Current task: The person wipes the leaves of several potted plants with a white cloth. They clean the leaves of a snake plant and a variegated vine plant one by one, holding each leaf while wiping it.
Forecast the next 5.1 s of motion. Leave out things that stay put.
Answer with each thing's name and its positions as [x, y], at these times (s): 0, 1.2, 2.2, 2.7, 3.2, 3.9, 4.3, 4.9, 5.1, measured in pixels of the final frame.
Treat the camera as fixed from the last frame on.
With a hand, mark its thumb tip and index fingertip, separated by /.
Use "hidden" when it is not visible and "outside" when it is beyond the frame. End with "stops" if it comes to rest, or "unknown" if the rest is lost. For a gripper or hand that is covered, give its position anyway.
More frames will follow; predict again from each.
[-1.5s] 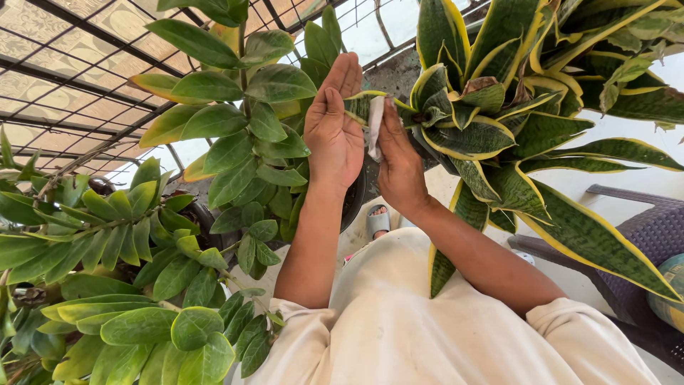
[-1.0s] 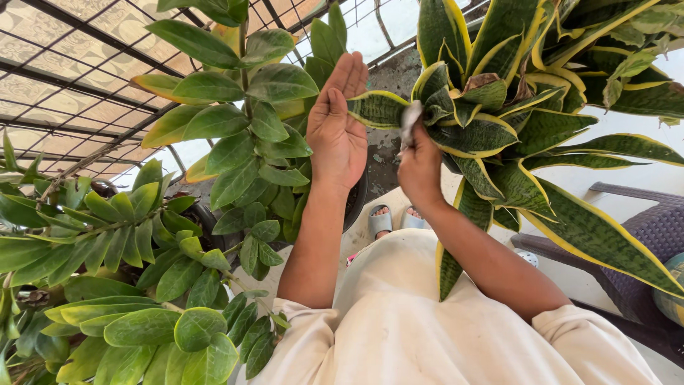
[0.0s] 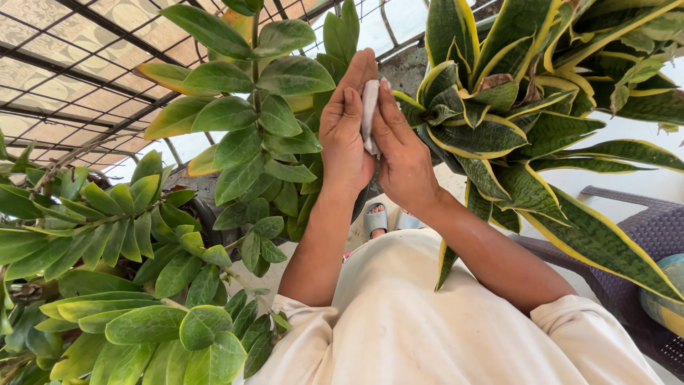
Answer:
white wiping cloth: [370, 113] [397, 121] [388, 121] [417, 120] [398, 123] outside outside [664, 182] [568, 172]
left hand: [351, 88]/[360, 55] [353, 92]/[364, 59] [351, 88]/[361, 56] [355, 90]/[365, 57] [373, 93]/[383, 58] [497, 162]/[446, 105] [534, 142]/[450, 112] [413, 136]/[411, 126] [409, 139]/[418, 122]
right hand: [386, 140]/[375, 101] [401, 155]/[405, 106] [403, 149]/[391, 115] [414, 152]/[405, 123] [407, 157]/[399, 111] outside outside [621, 221]/[656, 203] [545, 210]/[582, 182]

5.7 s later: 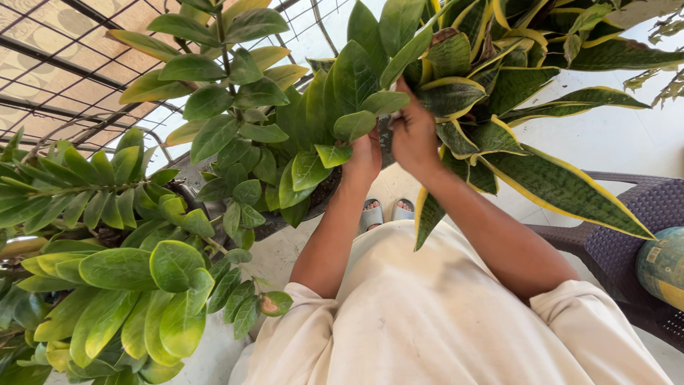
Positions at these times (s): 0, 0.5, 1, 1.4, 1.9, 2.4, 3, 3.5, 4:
white wiping cloth: hidden hidden hidden [393, 93] [417, 79] [392, 80] [400, 87] [402, 82] [376, 83]
left hand: [360, 113]/[362, 101] [408, 122]/[387, 104] [429, 71]/[432, 42] [379, 45]/[374, 9] [333, 33]/[340, 17] [381, 80]/[379, 34] [358, 92]/[364, 27] [362, 89]/[368, 24] [359, 61]/[350, 15]
right hand: [401, 121]/[389, 80] [378, 128]/[383, 93] [378, 145]/[381, 111] [408, 123]/[400, 75] [413, 107]/[406, 97] [402, 105]/[403, 60] [395, 116]/[398, 85] [396, 109]/[394, 81] [384, 113]/[388, 65]

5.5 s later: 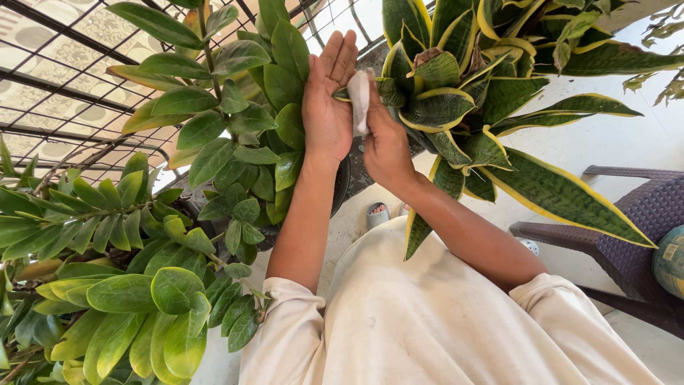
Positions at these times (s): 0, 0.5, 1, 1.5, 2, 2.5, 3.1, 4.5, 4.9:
white wiping cloth: [359, 101] [374, 98] [399, 100] [366, 103] [415, 100] [583, 95] outside outside outside
left hand: [311, 61]/[338, 33] [311, 62]/[338, 33] [313, 64]/[342, 32] [327, 71]/[351, 35] [360, 72]/[383, 20] [571, 116]/[593, 59] outside outside outside
right hand: [374, 129]/[363, 87] [384, 126]/[375, 89] [393, 124]/[384, 112] [383, 132]/[368, 89] [425, 124]/[411, 83] [580, 121]/[604, 75] outside/[662, 143] outside outside

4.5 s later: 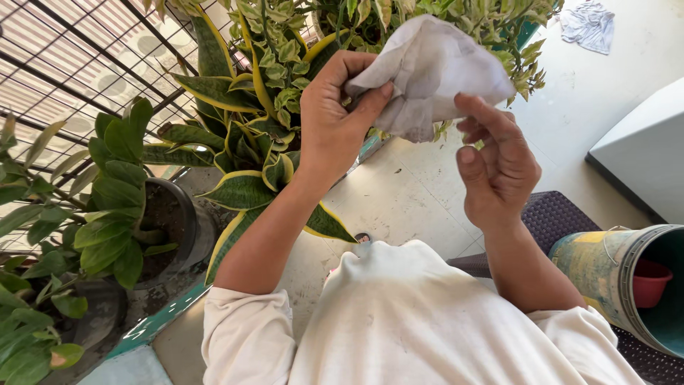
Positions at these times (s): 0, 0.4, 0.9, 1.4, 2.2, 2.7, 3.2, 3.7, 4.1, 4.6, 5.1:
white wiping cloth: [433, 77] [424, 79] [418, 32] [459, 21] outside outside [410, 14] outside outside [407, 6] outside
left hand: [389, 87]/[384, 70] [413, 87]/[408, 67] [394, 64]/[376, 22] [434, 26]/[429, 15] [315, 18]/[339, 4] outside outside outside outside outside outside
right hand: [460, 149]/[475, 103] [445, 133]/[425, 62] [422, 64]/[423, 27] [475, 36]/outside outside outside [431, 27]/[403, 6] outside [427, 29]/outside [438, 24]/[404, 7] outside

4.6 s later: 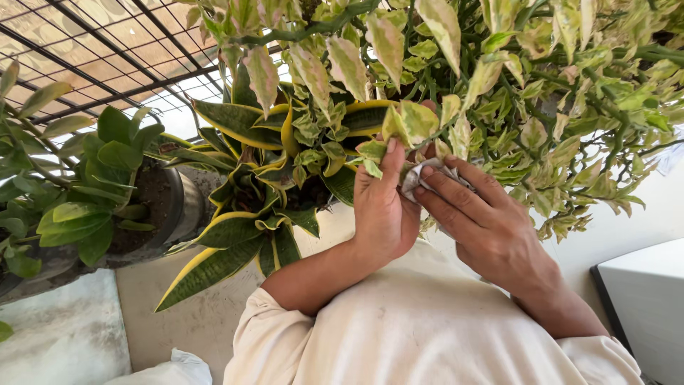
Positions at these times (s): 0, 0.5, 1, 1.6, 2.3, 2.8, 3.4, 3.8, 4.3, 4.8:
white wiping cloth: [425, 180] [478, 156] [433, 170] [459, 163] [443, 188] [473, 181] [420, 186] [447, 217] [446, 153] [438, 178]
left hand: [394, 145]/[411, 122] [386, 149]/[395, 131] [384, 145]/[385, 102] [387, 147]/[389, 109] [391, 149]/[395, 109] [395, 153]/[395, 121] [395, 150]/[401, 108] [382, 150]/[397, 116] [375, 147]/[400, 115] [372, 148]/[386, 108]
right hand: [451, 213]/[420, 187] [489, 163]/[478, 139] [442, 197]/[420, 170] [470, 178]/[453, 152] [463, 216]/[434, 188] [477, 184]/[477, 163] [438, 213]/[412, 185] [480, 236]/[444, 206] [467, 177]/[448, 137] [455, 207]/[430, 171]

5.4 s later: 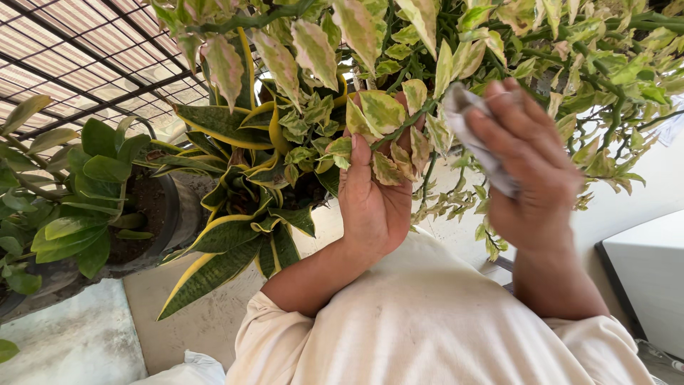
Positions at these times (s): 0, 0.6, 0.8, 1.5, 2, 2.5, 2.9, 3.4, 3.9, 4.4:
white wiping cloth: [473, 130] [420, 147] [415, 156] [434, 127] [427, 155] [450, 116] [435, 149] [496, 109] [450, 155] [502, 89]
left hand: [355, 138]/[371, 99] [387, 146]/[388, 122] [372, 143]/[381, 116] [355, 138]/[372, 109] [350, 137]/[368, 107] [348, 144]/[360, 113] [342, 142]/[363, 108] [342, 142]/[354, 110] [343, 144]/[346, 114] [344, 143]/[347, 114]
right hand: [482, 144]/[470, 114] [438, 172]/[414, 134] [437, 186]/[405, 149] [456, 144]/[431, 107] [450, 179]/[420, 150] [474, 132]/[450, 95] [449, 168]/[425, 129] [518, 134]/[495, 99] [462, 161]/[434, 129] [522, 109]/[504, 77]

